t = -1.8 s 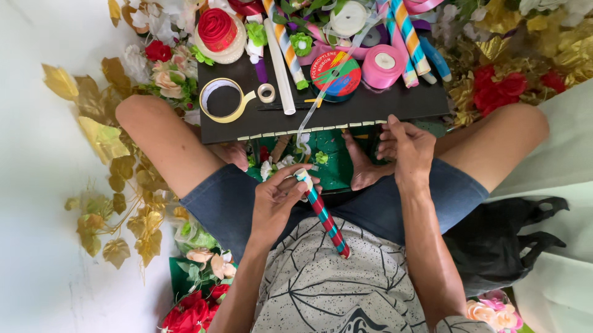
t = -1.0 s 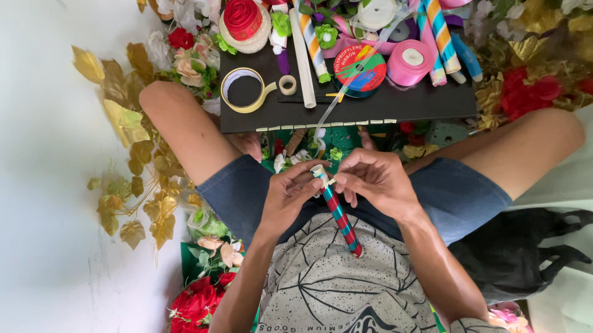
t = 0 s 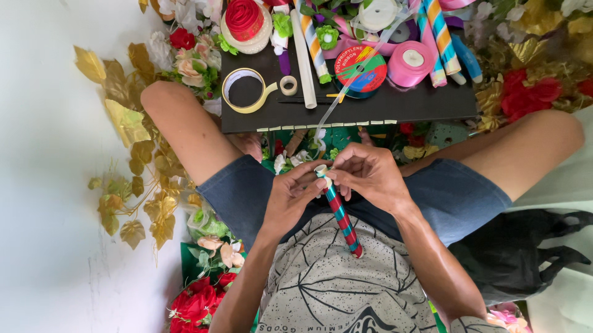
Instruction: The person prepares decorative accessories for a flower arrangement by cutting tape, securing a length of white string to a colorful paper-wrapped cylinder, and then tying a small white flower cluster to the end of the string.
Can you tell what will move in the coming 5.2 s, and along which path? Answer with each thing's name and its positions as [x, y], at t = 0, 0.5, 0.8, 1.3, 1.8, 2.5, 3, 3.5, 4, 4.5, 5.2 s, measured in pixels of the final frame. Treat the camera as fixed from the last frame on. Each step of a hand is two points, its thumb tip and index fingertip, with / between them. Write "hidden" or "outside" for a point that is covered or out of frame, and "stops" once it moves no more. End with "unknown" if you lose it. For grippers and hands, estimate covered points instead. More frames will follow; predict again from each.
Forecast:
red and teal striped tube: [338, 212] [340, 213] [343, 214] [347, 217] [351, 217] [343, 182] [367, 168] [371, 167] [371, 169] [373, 172] [372, 177]
thin white ribbon: [313, 167] [315, 169] [319, 171] hidden hidden [317, 153] [343, 148] stops
small piece of masking tape: [328, 180] [330, 183] [333, 184] [339, 187] [343, 189] [324, 148] [353, 131] [355, 131] [355, 131] hidden hidden
left hand: [326, 180]/[331, 158] [324, 184]/[329, 161] [328, 185]/[333, 159] [336, 189]/[336, 147] [343, 191]/[338, 138] [323, 154]/[311, 120] [337, 161]/[342, 160] [337, 161]/[343, 166] [336, 158]/[341, 164] [337, 159]/[343, 164] [341, 157]/[346, 161]
right hand: [330, 175]/[331, 171] [329, 178]/[332, 171] [331, 176]/[334, 169] [346, 163]/[335, 156] [344, 184]/[329, 177] [347, 197]/[341, 187] [370, 184]/[362, 183] [372, 180]/[366, 178] [373, 181]/[367, 183] [377, 181]/[369, 185] [383, 181]/[362, 186]

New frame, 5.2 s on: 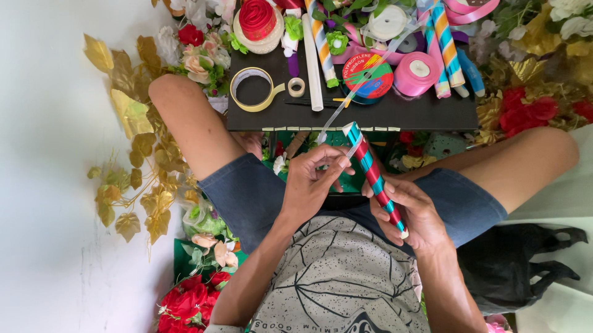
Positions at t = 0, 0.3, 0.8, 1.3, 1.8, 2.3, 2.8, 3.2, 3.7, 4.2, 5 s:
red and teal striped tube: [375, 180] [376, 181] [376, 185] [365, 180] [363, 173] [374, 171] [387, 174] [387, 179] [384, 181] [371, 184] [350, 169]
thin white ribbon: [352, 151] [353, 151] [355, 155] [352, 160] [354, 159] [361, 155] [367, 153] [367, 154] [365, 158] [363, 162] hidden
left hand: [347, 158]/[352, 163] [348, 159]/[352, 164] [351, 161]/[357, 165] [349, 163]/[352, 169] [349, 163]/[351, 169] [353, 165]/[358, 168] [352, 167]/[356, 174] [353, 167]/[356, 175] [356, 167]/[357, 176] [355, 169]/[356, 175] [347, 171]/[340, 128]
right hand: [386, 185]/[365, 189] [388, 185]/[366, 193] [392, 188]/[371, 203] [363, 202]/[366, 163] [355, 181]/[362, 140] [361, 178]/[370, 135] [375, 173]/[385, 129] [377, 176]/[380, 132] [379, 176]/[368, 161] [370, 177]/[355, 168] [347, 176]/[349, 170]

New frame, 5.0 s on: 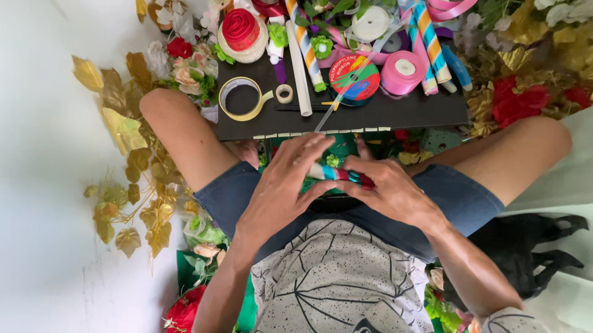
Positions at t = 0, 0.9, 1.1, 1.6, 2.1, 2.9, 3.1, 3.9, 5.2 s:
red and teal striped tube: [341, 175] [334, 136] [330, 134] [334, 129] [344, 131] [351, 140] [354, 144] [341, 131] [337, 139]
thin white ribbon: hidden [310, 170] [308, 169] [318, 165] [327, 169] [331, 176] [333, 175] [332, 166] [338, 168]
left hand: [338, 178]/[328, 135] [299, 158]/[310, 177] [296, 156]/[308, 175] [301, 157]/[314, 179] [307, 162]/[319, 186] [316, 169]/[322, 196] [312, 165]/[334, 192] [319, 166]/[331, 181] [318, 169]/[328, 192]
right hand: [340, 182]/[342, 175] [323, 165]/[313, 156] [320, 170]/[319, 175] [329, 162]/[333, 171] [335, 164]/[338, 171] [339, 171]/[348, 178] [338, 170]/[347, 178] [343, 162]/[345, 169] [355, 160]/[356, 170]

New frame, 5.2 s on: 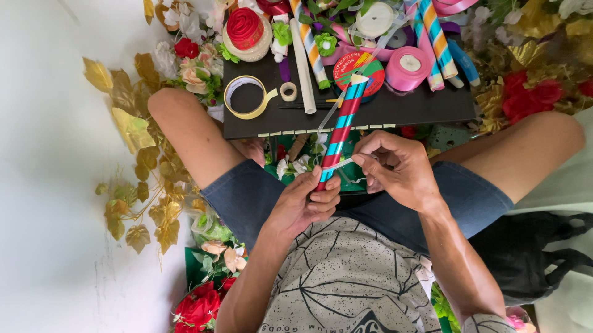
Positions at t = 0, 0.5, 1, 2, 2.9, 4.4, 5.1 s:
red and teal striped tube: [340, 135] [347, 141] [350, 151] [345, 136] [338, 144] [345, 158] [352, 164]
thin white ribbon: [341, 164] [343, 172] [344, 180] [344, 161] [349, 159] [350, 165] [356, 172]
left hand: [320, 165]/[331, 188] [326, 172]/[334, 199] [331, 180]/[331, 206] [328, 161]/[341, 181] [322, 160]/[338, 179] [328, 167]/[338, 193] [340, 176]/[346, 201]
right hand: [357, 156]/[359, 166] [357, 161]/[360, 169] [349, 167]/[362, 176] [356, 158]/[360, 166] [368, 154]/[368, 161] [366, 155]/[365, 164] [361, 158]/[369, 167]

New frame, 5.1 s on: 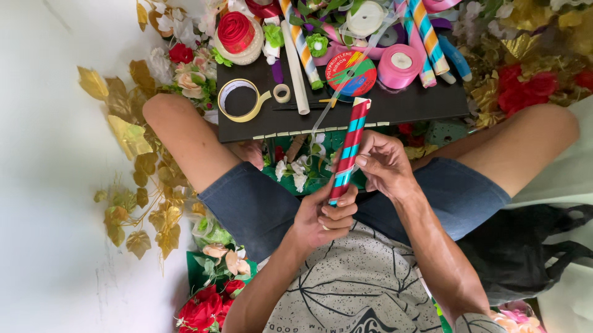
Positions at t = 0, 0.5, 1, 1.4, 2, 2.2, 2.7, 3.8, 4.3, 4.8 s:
red and teal striped tube: [346, 163] [336, 156] [327, 155] [328, 160] [330, 163] [332, 164] [334, 167] [340, 175] [335, 167] [325, 171]
thin white ribbon: [348, 171] [339, 163] [339, 157] [342, 156] [341, 157] [342, 157] [341, 158] [344, 169] [342, 163] [342, 159]
left hand: [334, 176]/[340, 200] [323, 161]/[341, 147] [321, 159]/[333, 138] [320, 161]/[336, 140] [324, 167]/[340, 170] [325, 166]/[344, 171] [327, 165]/[345, 176] [328, 171]/[355, 190] [331, 162]/[345, 183] [320, 160]/[335, 183]
right hand: [352, 157]/[361, 166] [339, 160]/[341, 167] [356, 151]/[350, 157] [361, 148]/[359, 151] [358, 148]/[357, 152] [357, 148]/[355, 152] [354, 152]/[351, 156] [351, 163]/[355, 171] [345, 160]/[344, 165] [363, 153]/[357, 159]

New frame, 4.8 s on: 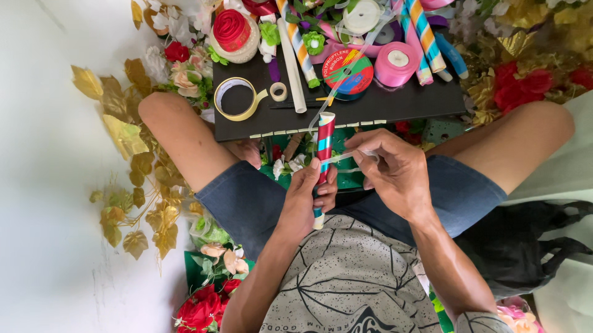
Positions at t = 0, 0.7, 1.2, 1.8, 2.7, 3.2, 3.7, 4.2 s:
red and teal striped tube: [322, 170] [326, 177] [328, 182] [332, 189] [333, 171] [320, 178] [319, 184] [321, 192]
thin white ribbon: [339, 158] [340, 159] [340, 160] [340, 169] [356, 164] [340, 156] stops
left hand: [317, 159]/[332, 182] [319, 164]/[333, 190] [319, 163]/[330, 194] [325, 169]/[334, 201] [333, 163]/[348, 165] [317, 158]/[333, 178] [314, 163]/[329, 186] [314, 166]/[327, 193]
right hand: [360, 152]/[354, 158] [356, 150]/[350, 157] [352, 152]/[348, 158] [349, 157]/[352, 164] [345, 157]/[346, 159] [359, 148]/[350, 152] stops

